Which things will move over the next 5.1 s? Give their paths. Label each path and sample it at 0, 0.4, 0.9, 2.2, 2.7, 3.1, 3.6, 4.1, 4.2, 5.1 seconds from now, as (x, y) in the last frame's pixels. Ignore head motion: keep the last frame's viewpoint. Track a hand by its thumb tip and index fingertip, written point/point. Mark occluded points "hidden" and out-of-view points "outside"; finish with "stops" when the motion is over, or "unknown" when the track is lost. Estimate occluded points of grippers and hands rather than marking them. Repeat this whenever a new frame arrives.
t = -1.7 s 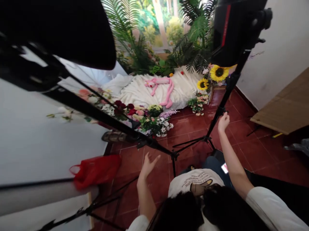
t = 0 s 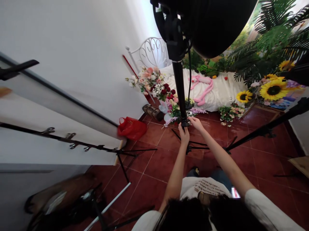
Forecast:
black light stand with reflector lamp: (180, 87) (181, 87) (181, 87) (181, 86) (183, 87) (185, 76) (181, 67) (181, 68) (182, 68) (184, 68)
right hand: (188, 116)/(188, 120) (186, 117)/(188, 123) (187, 118)/(186, 121) (188, 129)/(186, 119) (183, 125)/(181, 121) (182, 121)/(181, 118) (180, 123)/(180, 115) (187, 122)/(183, 121) (186, 121)/(183, 121) (184, 120)/(186, 119)

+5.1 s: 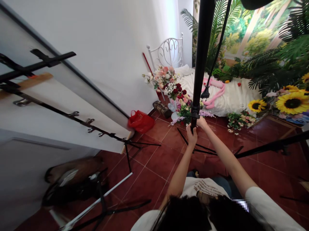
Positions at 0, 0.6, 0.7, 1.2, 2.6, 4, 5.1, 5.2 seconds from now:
black light stand with reflector lamp: (200, 71) (200, 71) (200, 71) (200, 70) (200, 75) (196, 98) stops
black light stand with red-striped studio light: (299, 137) (299, 137) (299, 137) (299, 137) (299, 137) outside outside outside
left hand: (194, 128)/(194, 124) (195, 128)/(194, 125) (194, 128)/(194, 125) (195, 128)/(194, 124) (195, 127)/(194, 124) (291, 138)/(289, 137) (295, 138)/(292, 142) (294, 138)/(291, 142)
right hand: (192, 122)/(195, 121) (195, 121)/(195, 122) (196, 121)/(196, 121) (196, 120)/(197, 122) (195, 120)/(195, 118) (269, 182)/(270, 178) (283, 155)/(276, 151) (283, 154)/(278, 151)

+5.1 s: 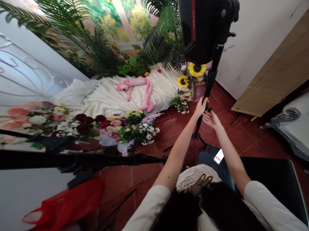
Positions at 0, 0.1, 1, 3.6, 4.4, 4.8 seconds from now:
black light stand with red-striped studio light: (213, 67) (214, 67) (213, 66) (210, 83) stops
right hand: (211, 111)/(206, 112) (211, 110)/(207, 111) (210, 109)/(209, 109) (203, 98)/(210, 91) (209, 112)/(204, 110) (211, 108)/(206, 108)

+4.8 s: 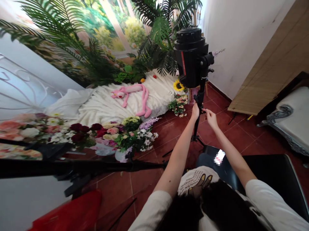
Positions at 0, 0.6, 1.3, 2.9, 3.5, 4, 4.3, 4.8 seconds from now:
black light stand with reflector lamp: (48, 168) (48, 168) (48, 168) (48, 168) outside outside outside outside
left hand: (194, 100)/(203, 103) (194, 100)/(202, 103) (195, 100)/(202, 103) (194, 128)/(196, 128) (143, 159)/(132, 161) (127, 165)/(129, 157) stops
right hand: (207, 109)/(202, 109) (203, 112)/(205, 110) (202, 108)/(207, 114) (202, 108)/(206, 113) (172, 135)/(176, 139) (133, 158)/(129, 157) (126, 156)/(132, 153) (123, 155)/(136, 151)

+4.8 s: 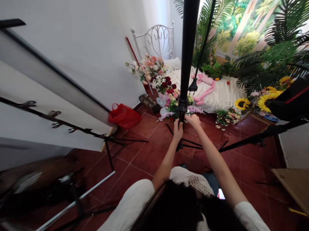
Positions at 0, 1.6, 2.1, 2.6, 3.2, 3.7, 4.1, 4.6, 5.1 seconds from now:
black light stand with reflector lamp: (186, 67) (188, 68) (187, 62) (187, 75) (186, 82) stops
left hand: (181, 122)/(182, 119) (181, 122)/(183, 119) (181, 122)/(182, 118) (172, 119)/(179, 115) (177, 120)/(181, 120) stops
right hand: (182, 115)/(187, 120) (188, 110)/(186, 118) (171, 105)/(180, 90) (175, 113)/(181, 106) (175, 117)/(181, 110) (182, 125)/(184, 116) (186, 120)/(182, 117) (185, 118)/(184, 121) (183, 115)/(186, 120)

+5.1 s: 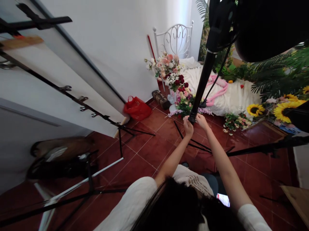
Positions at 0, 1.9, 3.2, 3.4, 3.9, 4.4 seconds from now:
left hand: (187, 118)/(192, 117) (187, 119)/(191, 119) (190, 133)/(188, 129) (197, 143)/(194, 140) (259, 138)/(260, 139) unknown
right hand: (194, 113)/(195, 119) (194, 112)/(193, 116) (202, 121)/(200, 121) (218, 132)/(217, 130) (260, 154)/(258, 151) (278, 155)/(273, 154)

